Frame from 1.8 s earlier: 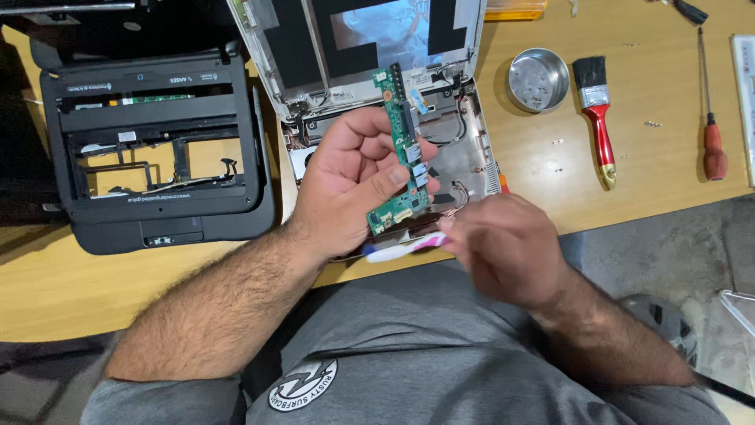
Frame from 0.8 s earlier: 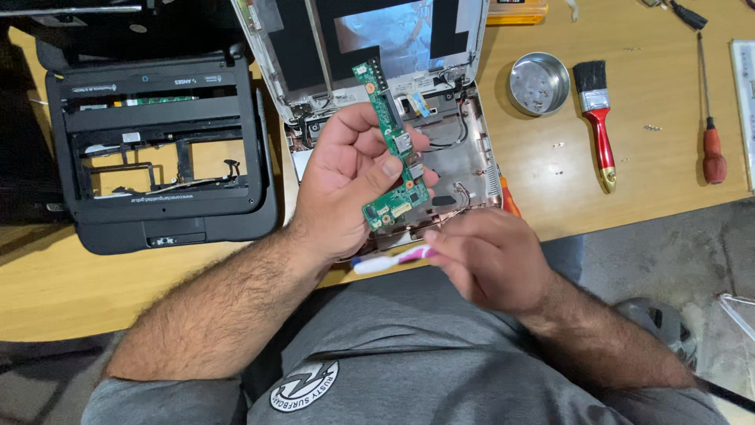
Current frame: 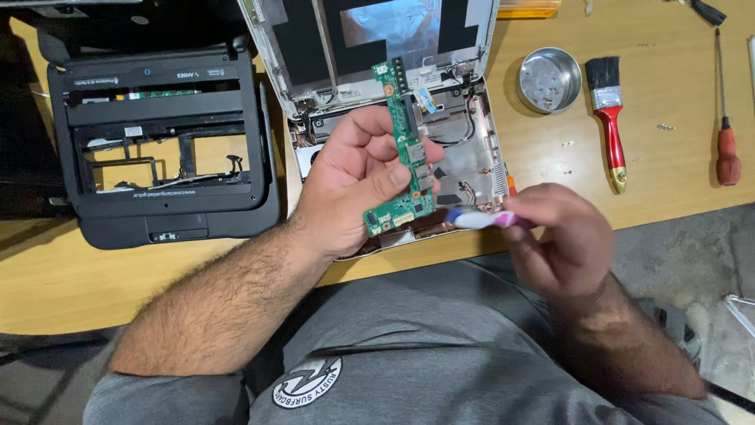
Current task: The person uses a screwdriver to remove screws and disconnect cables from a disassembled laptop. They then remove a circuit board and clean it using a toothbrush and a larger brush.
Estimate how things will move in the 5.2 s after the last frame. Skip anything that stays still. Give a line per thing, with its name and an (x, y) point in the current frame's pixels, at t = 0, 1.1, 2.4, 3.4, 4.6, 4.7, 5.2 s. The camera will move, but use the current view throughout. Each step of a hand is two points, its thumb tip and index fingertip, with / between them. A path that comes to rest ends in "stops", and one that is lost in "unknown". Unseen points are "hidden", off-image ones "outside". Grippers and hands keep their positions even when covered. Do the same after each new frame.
green L-shaped circuit board: (408, 146) (468, 233) (472, 223) (472, 223) (450, 194) (459, 200) (438, 179)
pink and white toothbrush: (507, 218) (583, 189) (551, 193) (590, 182) (500, 189) (511, 171) (498, 190)
left hand: (407, 173)/(402, 131) (455, 255)/(470, 225) (448, 244)/(464, 220) (450, 222)/(475, 214) (437, 209)/(458, 154) (443, 220)/(466, 160) (431, 202)/(437, 141)
right hand: (511, 225)/(506, 206) (515, 198)/(508, 169) (505, 200)/(499, 192) (510, 180)/(518, 171) (514, 205)/(497, 185) (529, 183)/(517, 162) (524, 198)/(503, 174)

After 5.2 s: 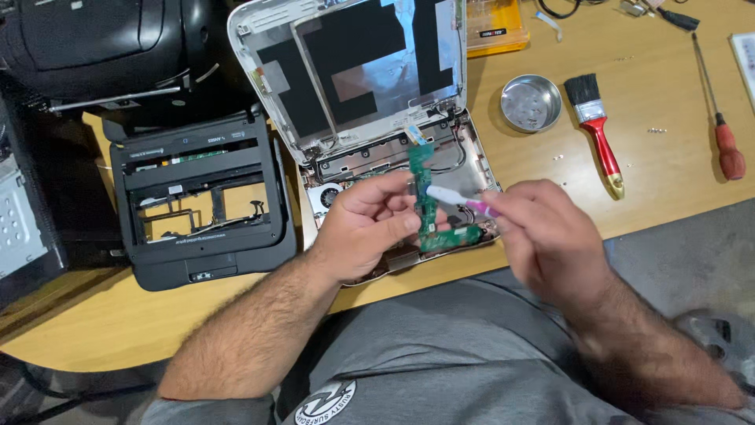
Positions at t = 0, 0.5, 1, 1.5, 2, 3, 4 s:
green L-shaped circuit board: (426, 203) (435, 229) (439, 235) (439, 238) (437, 236) (405, 203) (427, 221)
pink and white toothbrush: (481, 208) (488, 216) (497, 212) (498, 217) (497, 215) (473, 238) (460, 236)
left hand: (422, 224)/(422, 171) (425, 232)/(443, 191) (429, 244)/(448, 199) (430, 241)/(445, 198) (427, 239)/(443, 198) (413, 223)/(403, 187) (434, 242)/(431, 212)
right hand: (506, 213)/(483, 193) (520, 215)/(493, 208) (514, 214)/(506, 216) (502, 221)/(504, 223) (506, 218)/(502, 220) (490, 251)/(479, 232) (481, 249)/(466, 234)

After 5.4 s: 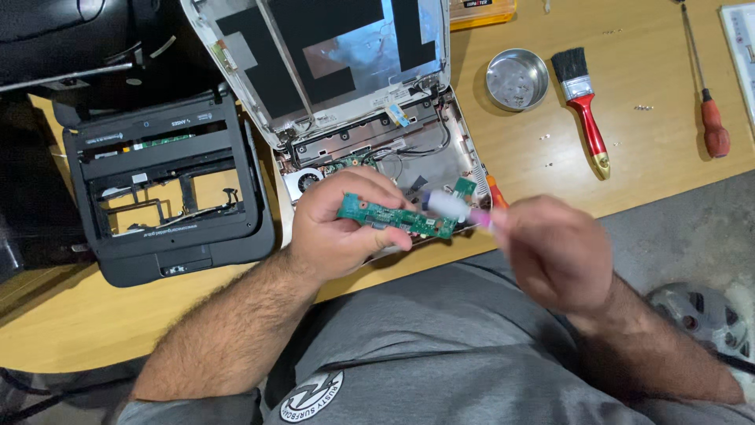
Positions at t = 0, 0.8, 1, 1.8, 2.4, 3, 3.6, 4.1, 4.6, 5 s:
green L-shaped circuit board: (407, 221) (397, 222) (398, 228) (393, 225) (394, 216) (390, 210) (385, 211) (384, 207) (381, 205) (378, 202)
pink and white toothbrush: (485, 218) (462, 221) (465, 227) (461, 262) (482, 250) (486, 226) (478, 238) (486, 219) (491, 207) (495, 203)
left hand: (418, 248)/(398, 208) (412, 253)/(387, 211) (412, 262)/(386, 217) (406, 261)/(382, 217) (403, 244)/(385, 201) (395, 228)/(381, 195) (389, 225)/(375, 194) (386, 220)/(375, 191) (384, 214)/(371, 189) (382, 209)/(369, 184)
right hand: (496, 228)/(488, 225) (483, 237)/(470, 227) (488, 250)/(478, 240) (496, 289)/(484, 288) (508, 256)/(488, 247) (506, 235)/(499, 234) (494, 245)/(492, 246) (507, 231)/(493, 230) (513, 219)/(507, 226) (513, 211)/(504, 214)

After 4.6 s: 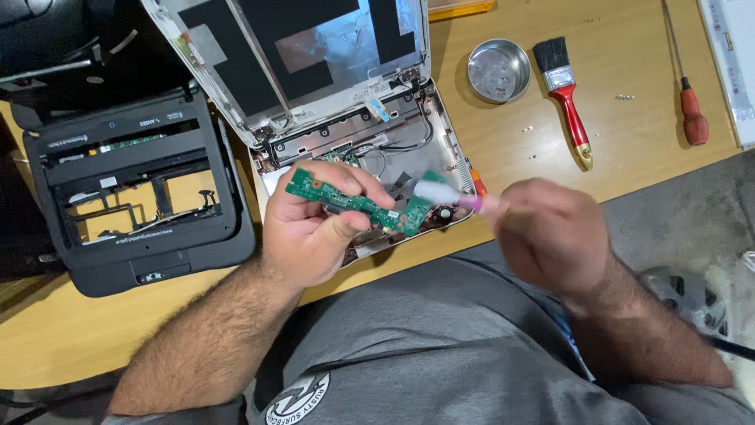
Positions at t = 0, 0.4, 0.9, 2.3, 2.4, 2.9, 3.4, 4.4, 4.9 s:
green L-shaped circuit board: (362, 205) (359, 203) (357, 196) (367, 216) (363, 215) (383, 216) (375, 212) (364, 201) (352, 193)
pink and white toothbrush: (475, 203) (480, 199) (457, 219) (440, 240) (459, 242) (469, 227) (463, 225) (463, 251) (448, 207)
left hand: (365, 215)/(351, 189) (363, 210)/(349, 184) (358, 205)/(342, 180) (379, 250)/(357, 204) (374, 248)/(357, 203) (385, 226)/(385, 186) (386, 221)/(386, 194) (378, 219)/(384, 183) (366, 203)/(371, 171)
right hand: (498, 214)/(492, 221) (498, 206)/(489, 210) (474, 227)/(468, 230) (463, 256)/(446, 244) (472, 256)/(460, 239) (448, 275)/(437, 218) (436, 268)/(431, 222) (453, 270)/(454, 234) (460, 212)/(458, 205)

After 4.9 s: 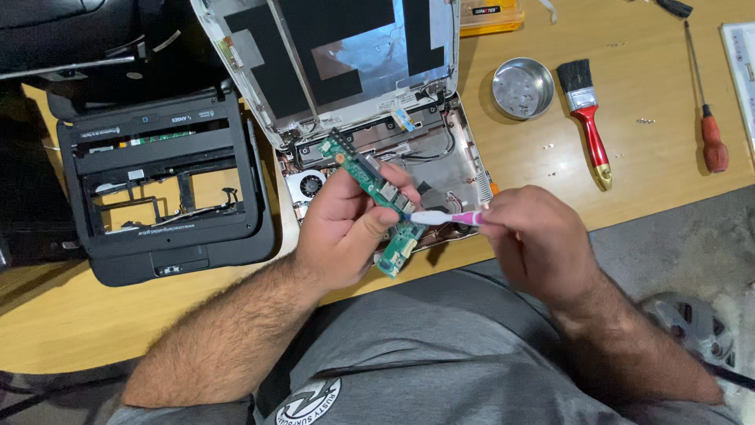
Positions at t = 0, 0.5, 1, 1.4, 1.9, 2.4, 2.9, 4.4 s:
green L-shaped circuit board: (381, 198) (383, 194) (380, 188) (376, 196) (366, 186) (383, 194) (410, 214) (401, 190)
pink and white toothbrush: (471, 218) (462, 230) (453, 235) (467, 221) (428, 257) (461, 259) (435, 234) (495, 155)
left hand: (395, 209)/(401, 178) (398, 213)/(405, 185) (397, 211)/(403, 180) (395, 214)/(397, 184) (383, 198)/(381, 170) (398, 214)/(401, 177) (425, 229)/(420, 194) (411, 207)/(416, 175)
right hand: (482, 224)/(481, 217) (475, 241)/(469, 237) (478, 244)/(471, 243) (493, 225)/(480, 228) (454, 263)/(463, 271) (491, 263)/(489, 245) (460, 237)/(456, 221) (511, 197)/(497, 171)

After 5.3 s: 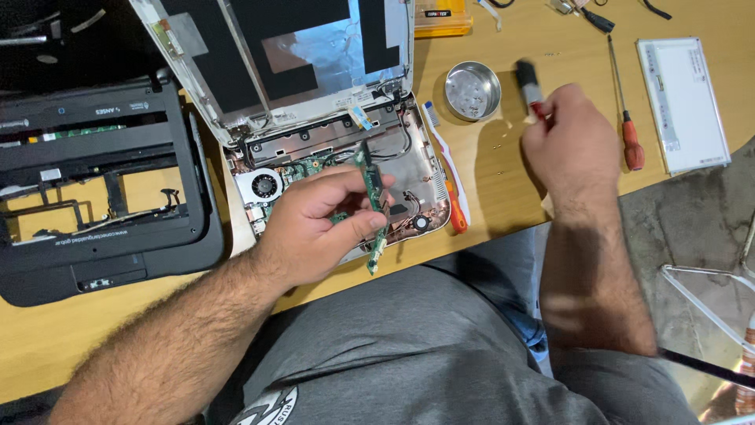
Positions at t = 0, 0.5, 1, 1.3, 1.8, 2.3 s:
green L-shaped circuit board: (375, 203) (364, 185) (336, 166) (350, 156) (357, 165) (351, 171)
red-handled paintbrush: (539, 116) (584, 148) (485, 92) (461, 136) (497, 70) (488, 94)
left hand: (383, 217)/(390, 199) (364, 201)/(377, 166) (340, 178)/(353, 154) (349, 179)/(352, 128) (354, 188)/(362, 139) (342, 185)/(354, 138)
right hand: (545, 126)/(546, 118) (543, 220)/(572, 169) (497, 137)/(490, 82) (458, 174)/(448, 152) (468, 90)/(463, 88) (463, 140)/(457, 121)

